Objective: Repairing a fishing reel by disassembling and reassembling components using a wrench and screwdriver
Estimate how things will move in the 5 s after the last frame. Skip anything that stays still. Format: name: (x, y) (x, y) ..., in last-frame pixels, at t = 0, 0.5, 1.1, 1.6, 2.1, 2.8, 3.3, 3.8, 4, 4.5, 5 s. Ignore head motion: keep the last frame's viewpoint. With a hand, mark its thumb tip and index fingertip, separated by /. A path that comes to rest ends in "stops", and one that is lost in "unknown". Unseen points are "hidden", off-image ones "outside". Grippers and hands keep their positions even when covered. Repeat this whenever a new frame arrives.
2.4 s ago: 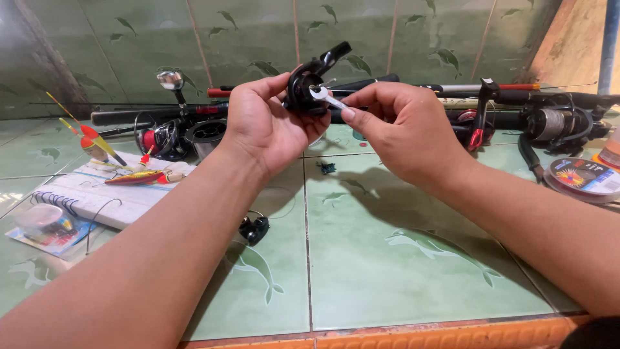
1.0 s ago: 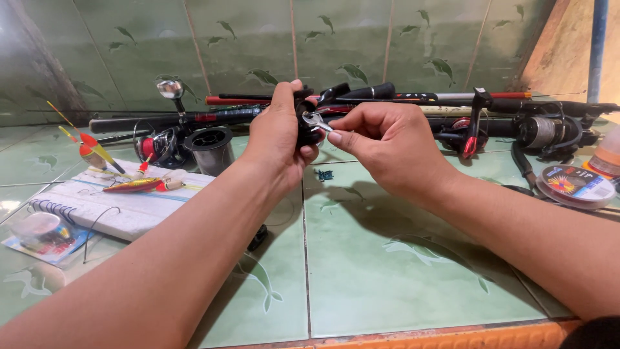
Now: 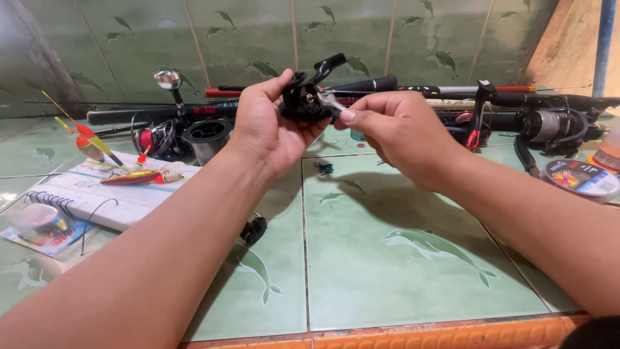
black fishing reel body: (304, 97) (303, 101) (302, 112) (299, 100) (301, 98) (306, 104) (307, 109) (308, 112) (309, 113) (307, 105) (300, 96)
silver wrench: (337, 107) (325, 115) (316, 127) (316, 122) (319, 117) (318, 124) (319, 128) (323, 130) (325, 129) (319, 123) (317, 124)
left hand: (283, 72)/(307, 83) (281, 79)/(303, 72) (276, 73)/(301, 91) (282, 61)/(298, 74) (290, 77)/(303, 69) (304, 80)/(309, 84) (306, 88)/(317, 87) (311, 89)/(321, 93) (312, 93)/(321, 94) (309, 72)/(315, 82) (299, 67)/(306, 71)
right hand: (349, 115)/(343, 130) (336, 124)/(328, 147) (318, 133)/(325, 166) (319, 131)/(332, 161) (322, 126)/(332, 158) (314, 129)/(335, 166) (318, 133)/(345, 171) (316, 133)/(358, 172) (324, 136)/(367, 168) (315, 128)/(357, 172) (317, 127)/(360, 174)

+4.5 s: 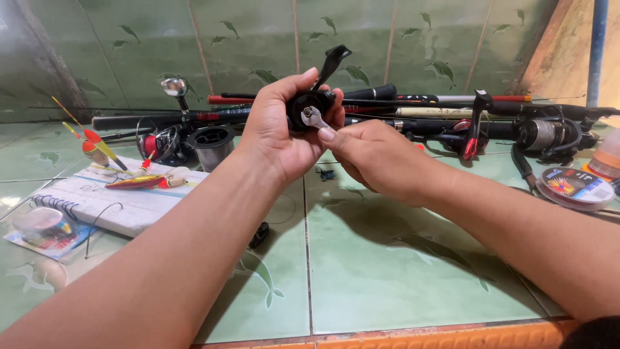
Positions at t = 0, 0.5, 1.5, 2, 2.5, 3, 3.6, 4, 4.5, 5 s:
black fishing reel body: (308, 107) (302, 98) (308, 101) (315, 114) (315, 103) (306, 96) (308, 116) (306, 111) (297, 96) (305, 108)
silver wrench: (321, 124) (318, 125) (320, 121) (333, 129) (327, 122) (311, 115) (325, 130) (318, 128) (308, 119) (325, 122)
left hand: (311, 74)/(317, 84) (301, 69)/(308, 73) (309, 67)/(312, 78) (324, 88)/(326, 100) (322, 66)/(322, 88) (299, 54)/(304, 75) (316, 84)/(325, 99) (311, 77)/(313, 92) (291, 57)/(298, 73) (308, 76)/(313, 87)
right hand: (316, 129)/(358, 173) (319, 129)/(361, 175) (313, 124)/(354, 166) (332, 137)/(375, 164) (329, 128)/(371, 166) (322, 117)/(343, 160) (337, 133)/(342, 164) (331, 129)/(338, 164) (324, 119)/(319, 158) (337, 125)/(336, 152)

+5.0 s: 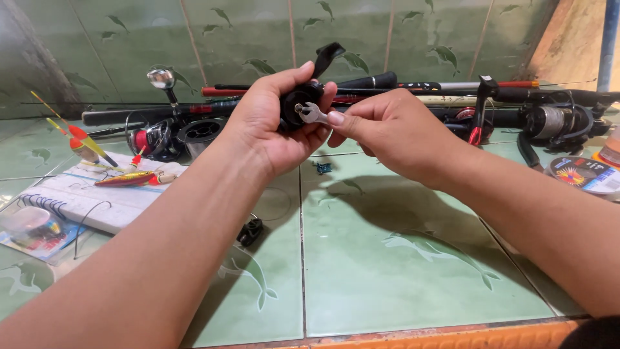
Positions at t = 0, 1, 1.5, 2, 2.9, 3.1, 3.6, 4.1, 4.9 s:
black fishing reel body: (301, 102) (304, 107) (316, 121) (312, 106) (312, 86) (313, 93) (318, 107) (317, 110) (315, 88)
silver wrench: (322, 116) (327, 121) (331, 129) (324, 120) (353, 103) (348, 105) (347, 111) (343, 114) (352, 92)
small metal nut: hidden (301, 113) hidden hidden (318, 80) (321, 89) hidden hidden (324, 82)
left hand: (303, 69)/(309, 81) (304, 75)/(315, 85) (322, 91)/(328, 101) (311, 72)/(323, 86) (289, 60)/(318, 81) (296, 62)/(322, 89) (313, 70)/(331, 111) (313, 78)/(330, 110) (304, 69)/(315, 72)
right hand: (334, 119)/(334, 147) (339, 125)/(348, 140) (347, 129)/(347, 129) (337, 124)/(347, 138) (358, 94)/(355, 117) (362, 101)/(360, 118) (364, 109)/(371, 115) (357, 111)/(362, 117) (361, 101)/(367, 102)

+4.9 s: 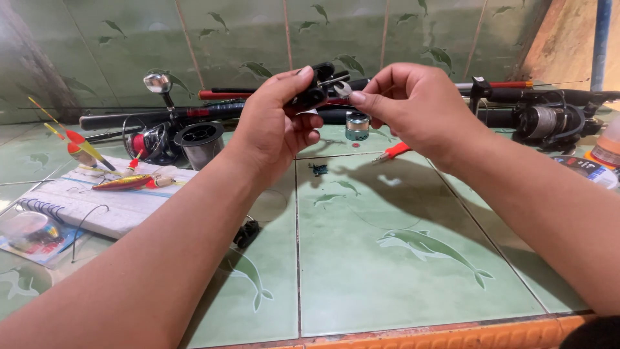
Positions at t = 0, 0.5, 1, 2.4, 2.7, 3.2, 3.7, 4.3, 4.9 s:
black fishing reel body: (312, 90) (313, 107) (319, 93) (329, 89) (319, 95) (322, 102) (304, 105) (309, 112) (320, 93)
silver wrench: (349, 94) (345, 108) (340, 97) (342, 98) (364, 124) (369, 126) (347, 107) (341, 118) (358, 121)
small metal nut: (321, 84) hidden hidden hidden hidden hidden (316, 99) hidden hidden
left hand: (301, 71)/(312, 75) (306, 76)/(322, 106) (309, 70)/(326, 89) (318, 76)/(331, 74) (332, 118)/(324, 72) (331, 98)/(320, 92) (304, 82)/(308, 104) (302, 82)/(315, 116) (330, 121)/(327, 75)
right hand: (357, 102)/(364, 104) (351, 115)/(361, 112) (348, 105)/(357, 114) (353, 103)/(360, 113) (359, 109)/(358, 124) (362, 109)/(364, 119) (352, 117)/(359, 108) (350, 125)/(356, 122) (361, 110)/(366, 125)

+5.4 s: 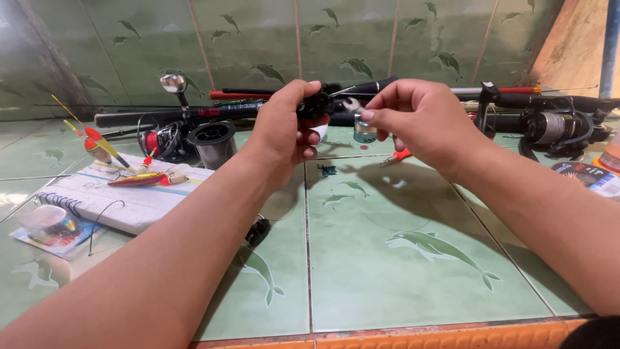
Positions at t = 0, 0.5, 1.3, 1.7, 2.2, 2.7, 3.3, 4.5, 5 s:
black fishing reel body: (316, 105) (316, 108) (323, 115) (323, 120) (332, 103) (312, 105) (318, 109) (319, 98) (323, 109)
silver wrench: (357, 109) (355, 119) (360, 117) (369, 116) (349, 113) (361, 131) (362, 115) (354, 115) (353, 112)
left hand: (308, 85)/(319, 103) (308, 79)/(321, 112) (318, 82)/(328, 117) (321, 91)/(329, 125) (329, 91)/(333, 96) (314, 80)/(318, 101) (314, 79)/(325, 111) (307, 79)/(319, 88) (319, 80)/(330, 108)
right hand: (369, 119)/(368, 116) (364, 132)/(368, 123) (365, 125)/(367, 118) (362, 125)/(363, 114) (362, 118)/(358, 125) (370, 141)/(367, 134) (362, 126)/(357, 110) (368, 122)/(366, 121) (362, 120)/(363, 115)

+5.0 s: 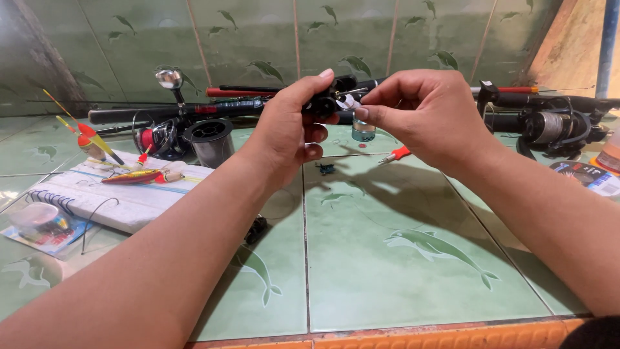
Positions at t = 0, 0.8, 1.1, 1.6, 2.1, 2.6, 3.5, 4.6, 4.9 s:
black fishing reel body: (324, 103) (328, 87) (325, 91) (310, 93) (333, 100) (340, 98) stops
silver wrench: (355, 106) (386, 122) (400, 116) (398, 179) (398, 185) stops
small metal nut: hidden hidden hidden (322, 89) (344, 101) (367, 94) (332, 189) stops
left hand: (319, 72)/(330, 102) (337, 96)/(333, 65) (327, 92)/(329, 70) (310, 77)/(311, 83) (322, 93)/(336, 82) (327, 89)/(340, 83) (337, 93)/(348, 81) (317, 88)/(337, 72) (315, 89)/(335, 72)
right hand: (362, 114)/(364, 109) (371, 96)/(366, 109) (384, 91)/(371, 99) (375, 175)/(368, 177) (375, 101)/(371, 99) (374, 103)/(374, 103) (352, 117)/(349, 94) (382, 107)/(377, 89) (367, 123)/(367, 82)

